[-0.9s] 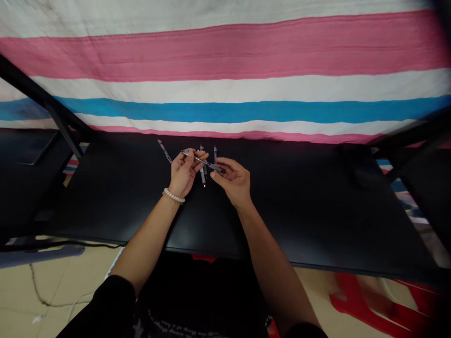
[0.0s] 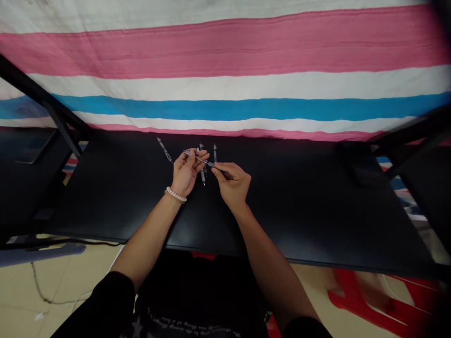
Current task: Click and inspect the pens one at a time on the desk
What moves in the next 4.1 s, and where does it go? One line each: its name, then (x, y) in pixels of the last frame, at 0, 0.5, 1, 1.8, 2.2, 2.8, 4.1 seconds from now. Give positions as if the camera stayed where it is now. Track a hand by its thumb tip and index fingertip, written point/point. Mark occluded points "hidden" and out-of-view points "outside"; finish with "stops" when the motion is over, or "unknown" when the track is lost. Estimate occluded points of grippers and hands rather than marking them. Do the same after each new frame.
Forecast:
left hand: (194, 148)/(196, 151) (191, 147)/(189, 144) (189, 146)/(184, 140) (194, 149)/(192, 143) (199, 150)/(192, 141) (198, 150)/(193, 140) (190, 145)/(179, 138)

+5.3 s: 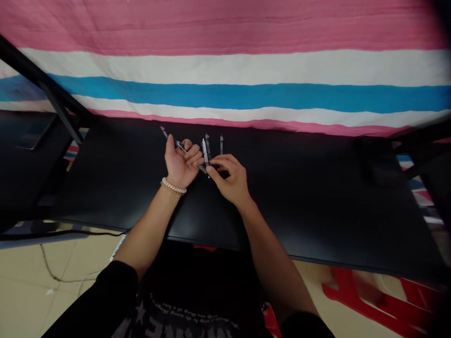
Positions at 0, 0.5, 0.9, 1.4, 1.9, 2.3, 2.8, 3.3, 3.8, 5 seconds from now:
gray click pen: (192, 158) (154, 149) (170, 140) stops
gray click pen: (221, 146) (221, 146) (218, 149) (219, 149) (206, 147) (204, 149) (203, 148) (196, 145) (205, 148) (177, 158)
left hand: (170, 131)/(188, 143) (125, 129)/(147, 128) unknown
right hand: (209, 166)/(209, 164) (220, 163)/(220, 158) (224, 166)/(217, 161) (222, 161)/(220, 154) (216, 160)/(213, 158) (218, 161)/(214, 157) (219, 158)/(216, 155) (219, 159)/(221, 156) (214, 161)/(217, 152) (210, 166)/(208, 167)

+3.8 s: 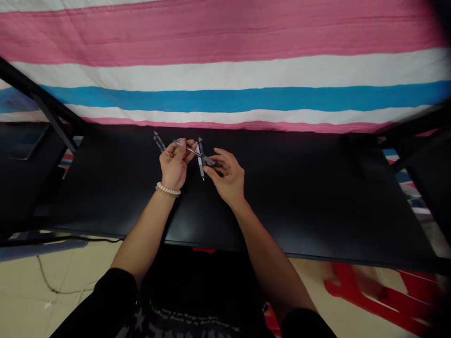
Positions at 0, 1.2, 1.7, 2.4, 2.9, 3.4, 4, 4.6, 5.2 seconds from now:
gray click pen: (196, 152) (169, 163) hidden hidden (157, 151) stops
gray click pen: (202, 149) (202, 149) (202, 149) (214, 151) (203, 149) (195, 154) (199, 154) (196, 153) (194, 152)
left hand: (185, 139)/(186, 142) (144, 136)/(156, 143) unknown
right hand: (206, 164)/(208, 155) (202, 169)/(201, 170) (206, 170)/(202, 168) (209, 164)/(210, 156) (212, 160)/(210, 158) (209, 161)/(205, 162) (210, 160)/(210, 155) (212, 161)/(211, 160) (208, 162)/(206, 160)

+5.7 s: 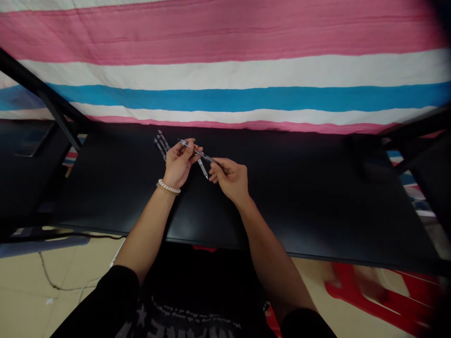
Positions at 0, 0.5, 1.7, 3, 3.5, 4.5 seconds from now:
gray click pen: (198, 152) (195, 154) (159, 151) stops
white click pen: (201, 164) (201, 164) (203, 155) (198, 150) (196, 149) (198, 153)
left hand: (194, 141)/(195, 141) (189, 137)/(194, 141) (156, 133)/(156, 133) (190, 139)/(191, 142) (184, 136)/(186, 141) (189, 138)/(191, 143)
right hand: (212, 161)/(209, 166) (207, 165)/(206, 176) (210, 164)/(208, 158) (215, 158)/(214, 157) (214, 160)/(215, 156) (213, 161)/(211, 164)

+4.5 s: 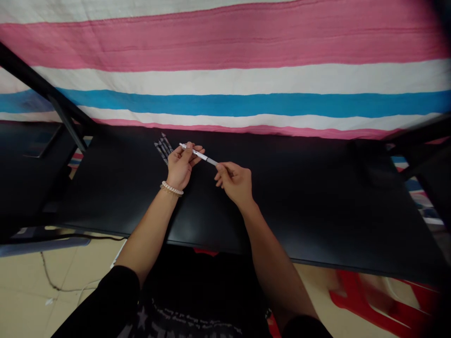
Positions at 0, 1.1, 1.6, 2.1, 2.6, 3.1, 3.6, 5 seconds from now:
gray click pen: (168, 143) (168, 143) (168, 143) (192, 144) (215, 146) (238, 147) (235, 150) (236, 152)
gray click pen: (166, 147) (166, 147) (166, 147) hidden hidden hidden (230, 149) (228, 154)
gray click pen: (163, 150) (163, 150) (163, 150) hidden hidden hidden (224, 149) (222, 153)
gray click pen: (161, 154) (161, 154) (161, 154) hidden hidden hidden (222, 151) (219, 152)
white click pen: (201, 156) (158, 161) (161, 157) hidden hidden hidden (214, 148) (216, 151)
left hand: (192, 141)/(194, 146) (132, 139)/(144, 145) unknown
right hand: (216, 164)/(213, 167) (211, 169)/(210, 168) (212, 171)/(210, 169) (210, 173)/(207, 174) (223, 165)/(219, 166) (228, 165)/(220, 156) (230, 169)/(218, 156) (229, 165)/(223, 159)

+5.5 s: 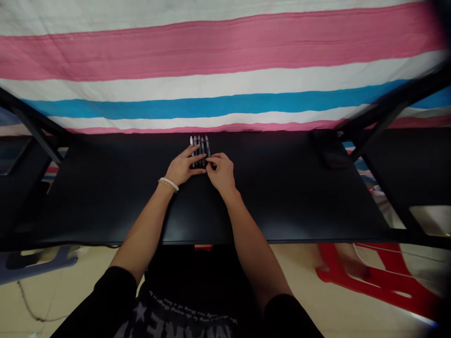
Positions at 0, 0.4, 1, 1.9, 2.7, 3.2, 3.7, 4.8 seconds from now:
gray click pen: (208, 148) (210, 150) (209, 144) (186, 153) (181, 150) (186, 153) (184, 153) (140, 158)
left hand: (204, 171)/(206, 154) (205, 171)/(206, 156) (199, 156)/(195, 143) (178, 143)/(179, 146) (166, 141)/(169, 145) (180, 143)/(181, 146) (178, 143)/(179, 146) (117, 140)/(130, 144)
right hand: (209, 163)/(203, 160) (211, 163)/(207, 161) (214, 154)/(212, 153) (198, 161)/(197, 154) (201, 158)/(200, 155) (198, 159)/(197, 158) (197, 160)/(197, 159) (204, 161)/(203, 158)

